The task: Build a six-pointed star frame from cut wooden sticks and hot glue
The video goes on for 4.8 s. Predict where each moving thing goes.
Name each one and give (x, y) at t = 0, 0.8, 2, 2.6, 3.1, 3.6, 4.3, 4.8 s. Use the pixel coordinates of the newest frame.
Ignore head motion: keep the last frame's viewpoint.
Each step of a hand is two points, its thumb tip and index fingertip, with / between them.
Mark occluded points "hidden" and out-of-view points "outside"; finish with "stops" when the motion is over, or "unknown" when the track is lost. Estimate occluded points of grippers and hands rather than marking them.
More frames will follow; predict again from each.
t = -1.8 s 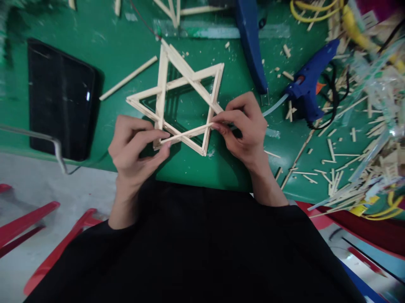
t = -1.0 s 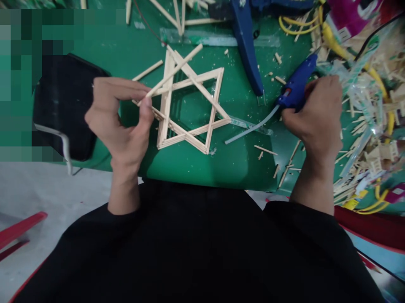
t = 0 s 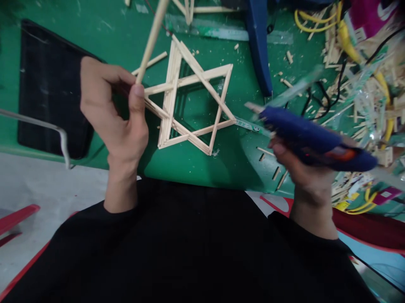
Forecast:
wooden stick: (151, 42) (164, 42) hidden hidden hidden outside (245, 2) outside
blue hot glue gun: (314, 108) (250, 161) (326, 184) (296, 158) (278, 142) (241, 142) (243, 142) (262, 141)

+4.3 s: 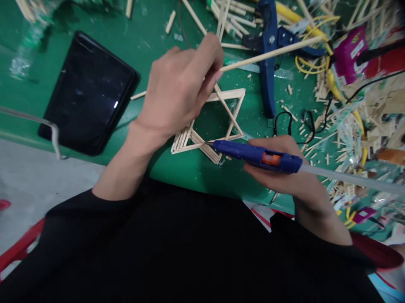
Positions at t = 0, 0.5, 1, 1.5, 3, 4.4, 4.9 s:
wooden stick: (269, 55) (270, 52) (271, 51) (271, 51) (246, 60) (255, 54) (232, 30)
blue hot glue gun: (254, 156) (269, 157) (284, 154) (284, 152) (350, 135) (349, 132) (351, 126)
left hand: (217, 68)/(217, 73) (214, 66)/(216, 76) (215, 65)/(215, 76) (214, 67)/(215, 75) (221, 67)/(219, 65) (226, 66)/(221, 66) (225, 61)/(229, 54)
right hand: (243, 163)/(268, 167) (254, 165)/(274, 169) (265, 163)/(292, 168) (265, 161)/(289, 168) (292, 131)/(294, 144) (290, 131)/(295, 146) (291, 127)/(297, 145)

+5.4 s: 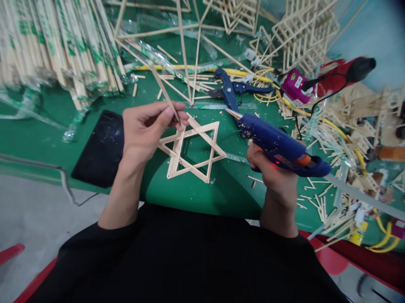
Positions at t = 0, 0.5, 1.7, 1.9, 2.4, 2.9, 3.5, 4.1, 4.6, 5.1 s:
wooden stick: (165, 93) (157, 99) (163, 102) (160, 104) (156, 105) (155, 104) (155, 104) (150, 103) (152, 105) (146, 103)
blue hot glue gun: (280, 146) (249, 154) (245, 157) (246, 159) (238, 160) (238, 161) (238, 162) (240, 164) (240, 166) (250, 162)
left hand: (180, 109)/(185, 107) (180, 120)/(176, 114) (173, 116)/(172, 105) (177, 122)/(172, 112) (173, 117)/(166, 111) (171, 116)/(165, 110) (170, 116)/(166, 111) (156, 111)/(159, 108) (157, 114)/(156, 108) (149, 111)/(152, 105)
right hand: (246, 150)/(255, 162) (227, 158)/(239, 168) (223, 159)/(239, 168) (225, 162)/(242, 170) (225, 166)/(241, 173) (224, 167)/(243, 175) (225, 167)/(245, 176) (223, 166)/(243, 176) (221, 165)/(244, 177) (231, 163)/(248, 175)

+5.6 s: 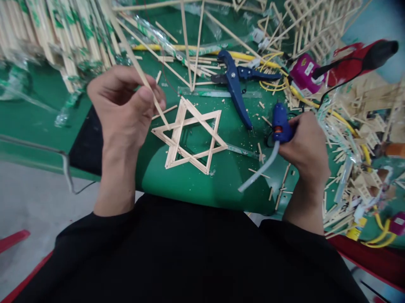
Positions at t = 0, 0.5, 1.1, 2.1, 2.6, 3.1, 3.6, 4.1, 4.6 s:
wooden stick: (138, 67) (203, 153) (203, 157) (191, 157) (192, 156) (192, 155) (191, 156) (199, 153) (199, 154)
blue hot glue gun: (280, 125) (264, 127) stops
left hand: (150, 97)/(152, 84) (196, 153)/(198, 156) (195, 170)/(195, 152) (182, 159)/(187, 154) (186, 158)/(187, 155) (184, 156)/(185, 155) (183, 156)/(183, 156) (182, 156)/(186, 156) (181, 157)/(187, 157)

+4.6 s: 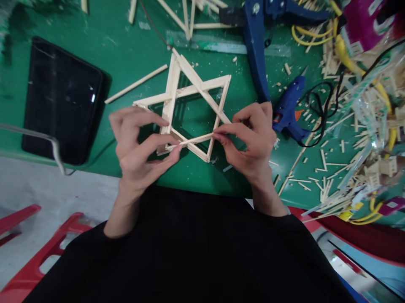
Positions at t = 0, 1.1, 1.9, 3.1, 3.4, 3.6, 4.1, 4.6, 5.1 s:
left hand: (175, 143)/(182, 144) (177, 142)/(179, 141) (177, 141)/(177, 140) (175, 137)/(176, 125) (175, 136)/(176, 126) (174, 137)/(176, 126) (175, 136)/(178, 130) (177, 134)/(175, 134) (176, 135)/(171, 118)
right hand: (215, 130)/(215, 130) (215, 127)/(218, 128) (219, 126)/(224, 115) (216, 128)/(220, 127) stops

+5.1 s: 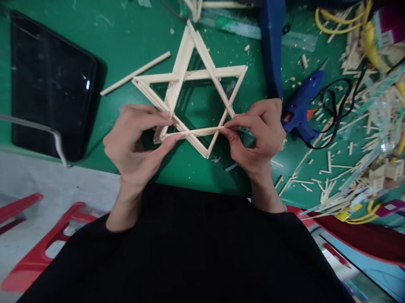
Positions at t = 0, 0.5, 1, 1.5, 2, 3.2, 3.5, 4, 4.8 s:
left hand: (178, 133)/(175, 116) (180, 134)/(180, 121) (184, 134)/(185, 130) (185, 135)/(185, 130) (183, 132)/(185, 130) (192, 142)/(180, 115) (189, 140)/(181, 115) (190, 137)/(181, 121) (185, 133)/(175, 118)
right hand: (222, 125)/(225, 126) (222, 125)/(224, 123) (220, 127)/(223, 124) (219, 127)/(220, 125) (219, 125)/(221, 125) (216, 136)/(226, 95) (215, 130)/(218, 97) (216, 128)/(218, 98) (196, 131)/(215, 91)

